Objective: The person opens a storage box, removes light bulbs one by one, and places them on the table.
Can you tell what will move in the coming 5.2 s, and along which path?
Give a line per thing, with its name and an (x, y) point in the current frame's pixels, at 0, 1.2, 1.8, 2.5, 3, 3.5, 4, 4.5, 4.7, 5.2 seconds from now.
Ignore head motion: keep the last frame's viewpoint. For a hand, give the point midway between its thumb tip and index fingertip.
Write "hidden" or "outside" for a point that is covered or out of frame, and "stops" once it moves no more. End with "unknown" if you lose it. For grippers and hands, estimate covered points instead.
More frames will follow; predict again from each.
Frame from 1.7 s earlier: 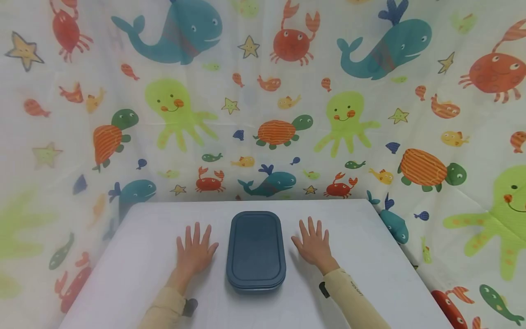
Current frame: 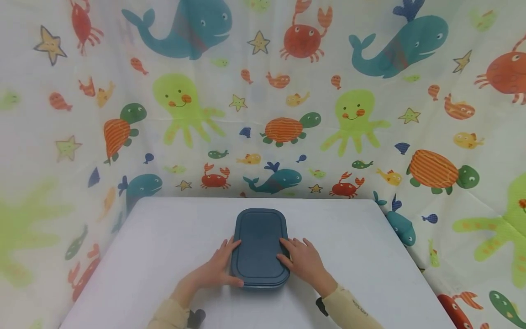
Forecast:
dark blue box lid: (261, 246) (260, 245) (247, 240) (219, 241) (207, 247) (198, 253) (196, 258) stops
right hand: (275, 250) (273, 263) (260, 261) (232, 265) (219, 274) (211, 280) (207, 282) stops

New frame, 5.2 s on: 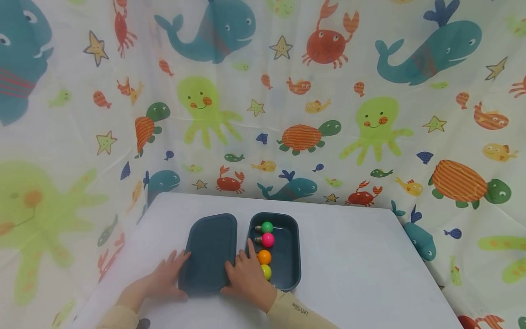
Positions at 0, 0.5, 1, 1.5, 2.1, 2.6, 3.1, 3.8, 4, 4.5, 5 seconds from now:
green light bulb: (266, 228) (266, 228) (266, 228) (266, 228) (266, 228) (266, 228) (266, 228) (267, 232) (268, 232) (278, 228) (299, 219)
left hand: (182, 277) (189, 270) (225, 264) (246, 271) (251, 272) stops
right hand: (220, 281) (221, 271) (236, 254) (258, 242) (270, 233) (272, 229) (270, 228) (267, 230) (267, 229) (276, 225) (297, 215)

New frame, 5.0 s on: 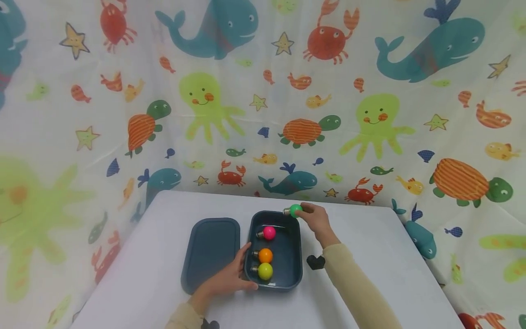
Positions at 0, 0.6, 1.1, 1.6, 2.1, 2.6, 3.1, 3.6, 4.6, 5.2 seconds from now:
green light bulb: (295, 211) (330, 217) (333, 229) (331, 228) (331, 233) stops
right hand: (294, 208) (332, 216) (334, 228) (333, 227) (334, 221) (314, 207) (286, 212) (277, 217) (270, 225) (267, 229)

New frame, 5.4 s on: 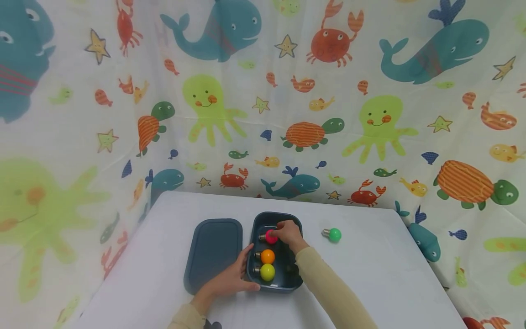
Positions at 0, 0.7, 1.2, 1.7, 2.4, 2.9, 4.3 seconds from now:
pink light bulb: (271, 237) (271, 237) (271, 236) (274, 235) (288, 224) (306, 221) (333, 236)
right hand: (269, 230) (267, 233) (268, 235) (271, 232) (286, 222) (304, 220) (333, 235)

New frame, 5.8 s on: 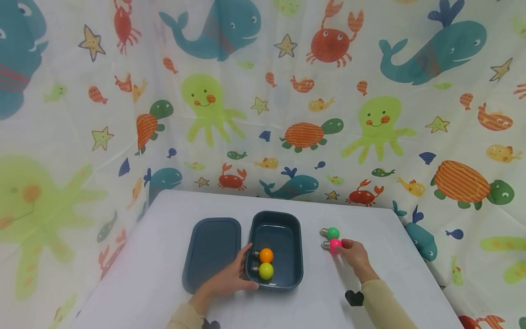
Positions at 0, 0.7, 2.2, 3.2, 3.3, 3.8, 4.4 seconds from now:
right hand: (337, 246) (339, 233) (286, 216) (268, 228) (266, 230) (261, 238) (257, 247)

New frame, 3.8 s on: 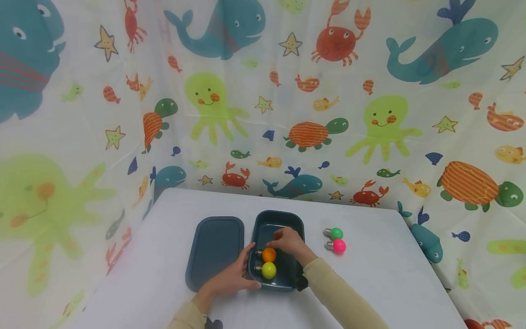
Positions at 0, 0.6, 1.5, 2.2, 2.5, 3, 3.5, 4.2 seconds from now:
orange light bulb: (268, 255) (268, 256) (268, 256) (275, 241) (283, 237) (298, 230) (306, 230) (328, 237)
right hand: (266, 242) (262, 251) (264, 256) (271, 242) (279, 237) (295, 230) (303, 230) (326, 236)

